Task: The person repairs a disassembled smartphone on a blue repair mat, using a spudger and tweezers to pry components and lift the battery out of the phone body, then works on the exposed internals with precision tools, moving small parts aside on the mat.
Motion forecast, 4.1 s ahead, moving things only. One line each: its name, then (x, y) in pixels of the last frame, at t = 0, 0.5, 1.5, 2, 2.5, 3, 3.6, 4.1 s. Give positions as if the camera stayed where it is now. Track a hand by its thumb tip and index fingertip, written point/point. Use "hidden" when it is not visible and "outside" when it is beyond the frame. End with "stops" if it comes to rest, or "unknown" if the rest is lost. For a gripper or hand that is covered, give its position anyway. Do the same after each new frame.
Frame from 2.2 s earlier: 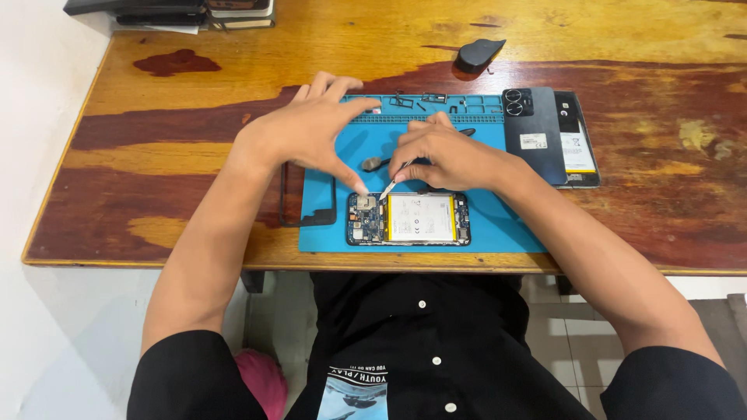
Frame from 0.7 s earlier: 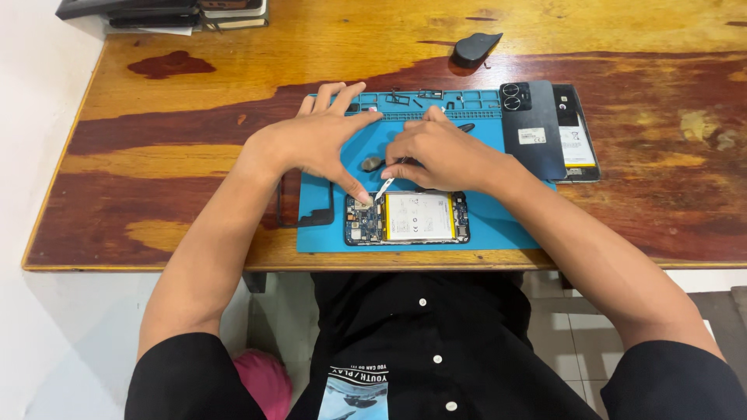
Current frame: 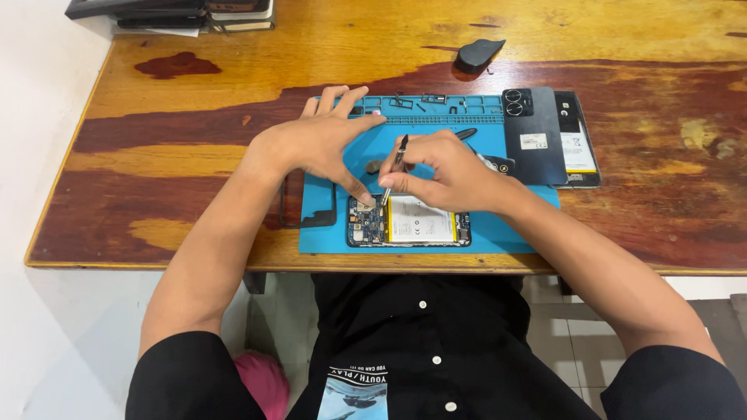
flat metal spudger: (394, 170) (394, 173) (408, 173) (408, 192) (406, 214) (408, 217) (411, 216) (409, 199)
right hand: (383, 186)/(389, 183) (382, 195)/(386, 189) (384, 185)/(400, 187) (382, 203)/(393, 195) (383, 221)/(390, 210) (386, 224)/(393, 212) (388, 225)/(394, 213) (384, 207)/(391, 196)

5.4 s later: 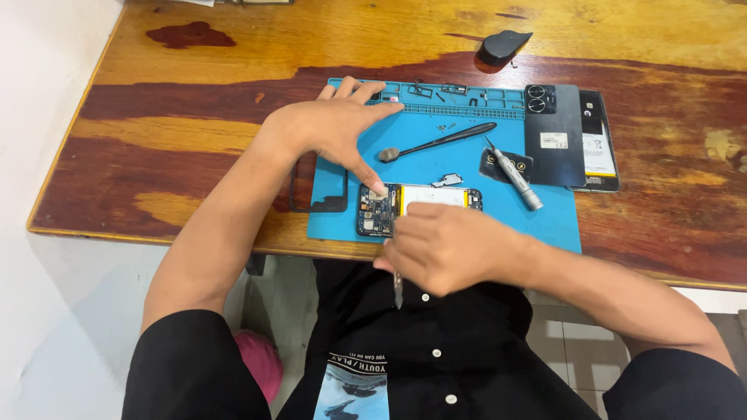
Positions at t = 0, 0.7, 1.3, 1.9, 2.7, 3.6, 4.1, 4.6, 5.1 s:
flat metal spudger: (397, 261) (387, 255) (419, 157) (399, 139) (399, 155) (466, 116) (464, 120) (497, 115) (466, 140)
black-handled cleaning brush: (437, 141) (437, 141) (437, 141) (437, 141) (437, 141) (437, 141) (436, 137) (468, 137) (441, 165)
left hand: (371, 199)/(394, 104) (369, 198)/(392, 104) (371, 199)/(391, 103) (368, 198)/(391, 101) (368, 200)/(392, 103) (374, 207)/(400, 103) (385, 213)/(408, 110) (395, 212)/(413, 117) (379, 193)/(397, 113)
right hand: (381, 263)/(401, 245) (371, 250)/(389, 235) (405, 161)/(408, 170) (389, 140)/(386, 158) (387, 144)/(390, 147) (446, 143)/(451, 120) (448, 138)/(447, 125) (486, 124)/(502, 124) (446, 141)/(471, 147)

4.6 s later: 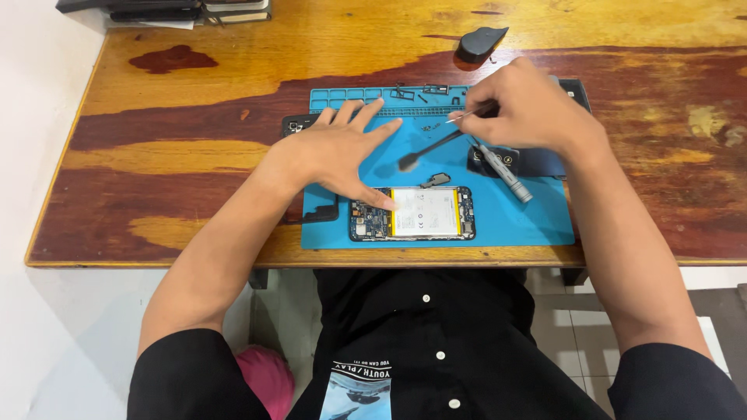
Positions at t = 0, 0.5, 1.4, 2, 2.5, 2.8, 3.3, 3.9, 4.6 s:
flat metal spudger: (476, 112) (448, 140) (434, 166) (446, 157) (447, 154) (447, 147) (456, 140) (444, 149) (457, 140)
black-handled cleaning brush: (449, 136) (425, 166) (415, 189) (424, 184) (426, 179) (423, 173) (432, 164) (421, 173) (433, 165)
left hand: (386, 216)/(396, 121) (368, 198)/(379, 118) (366, 203)/(378, 120) stops
right hand: (466, 122)/(483, 120) (428, 142)/(453, 146) (411, 167)/(443, 166) (423, 160)/(455, 160) (421, 157)/(455, 155) (420, 151)/(453, 149) (432, 140)/(464, 141) (422, 150)/(453, 151) (436, 141)/(470, 144)

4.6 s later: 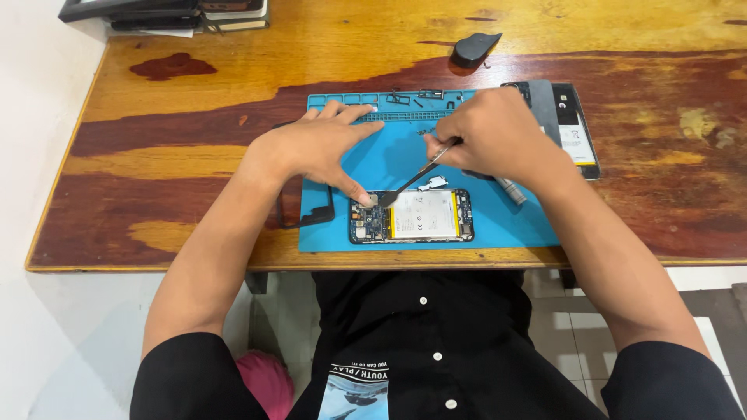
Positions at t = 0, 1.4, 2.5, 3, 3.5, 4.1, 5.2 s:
flat metal spudger: (451, 144) (449, 157) (420, 134) (502, 60) (435, 141) (442, 158) (480, 149)
black-handled cleaning brush: (427, 168) (430, 188) (400, 145) (382, 102) (378, 126) (392, 128) (392, 128)
left hand: (361, 211)/(377, 124) (361, 211)/(375, 124) (374, 166)/(372, 148) (362, 123)/(355, 121) (368, 151)/(363, 122) (377, 162)/(375, 132) (407, 188)/(413, 166)
right hand: (430, 144)/(463, 147) (431, 166)/(448, 163) (413, 139)/(417, 134) (469, 55)/(464, 65) (420, 148)/(428, 151) (441, 187)/(439, 168) (467, 175)/(486, 168)

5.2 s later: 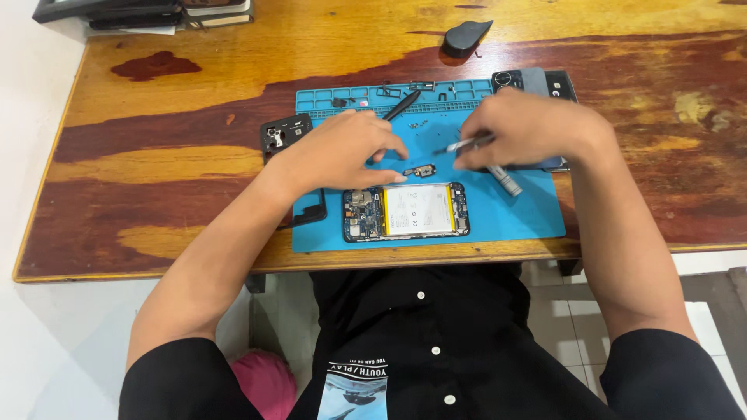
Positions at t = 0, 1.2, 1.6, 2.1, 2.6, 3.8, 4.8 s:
flat metal spudger: (473, 141) (467, 157) (464, 154) (478, 151) (502, 109) (499, 53) (476, 56)
left hand: (400, 184)/(405, 162) (399, 185)/(406, 158) (399, 185)/(406, 159) (427, 207)/(430, 189) (449, 255)/(465, 224) (444, 162)/(439, 160) (387, 75)/(399, 91)
right hand: (461, 169)/(479, 161) (454, 167)/(470, 176) (451, 165)/(472, 176) (467, 150)/(476, 161) (486, 105)/(492, 121) (500, 24)/(483, 59) (478, 36)/(465, 59)

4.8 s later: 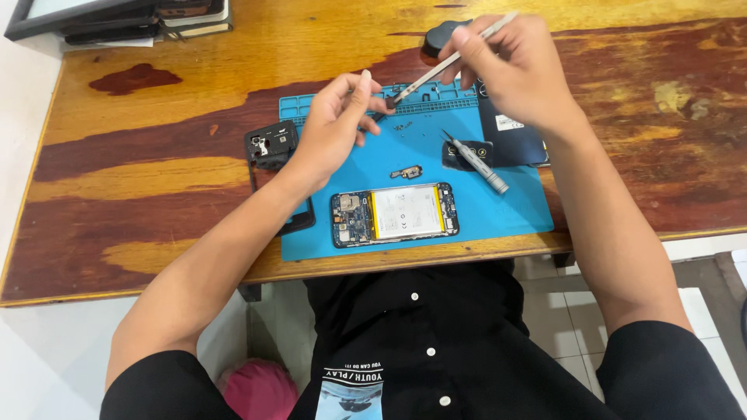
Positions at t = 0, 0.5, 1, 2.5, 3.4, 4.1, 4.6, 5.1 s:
flat metal spudger: (454, 57) (461, 66) hidden (442, 116) (470, 105) (466, 108) (444, 117) (448, 116)
black-handled cleaning brush: (371, 121) (371, 121) (362, 128) (353, 79) (368, 82) (364, 135) stops
cluster of tiny screws: (403, 126) (403, 126) (403, 126) (397, 126) (423, 126) (418, 128) (398, 134) (399, 133)
left hand: (367, 79)/(381, 94) (386, 116)/(374, 119) (373, 95)/(362, 105) (368, 97)/(344, 82) (380, 102)/(363, 95) (371, 146)/(367, 118) (398, 146)/(396, 133) (401, 143)/(392, 132)
right hand: (455, 37)/(443, 60) (445, 68)/(467, 75) (397, 113)/(422, 111) (447, 125)/(431, 114) (483, 105)/(469, 97) (475, 105)/(471, 98) (451, 116)/(446, 111) (454, 114)/(452, 109)

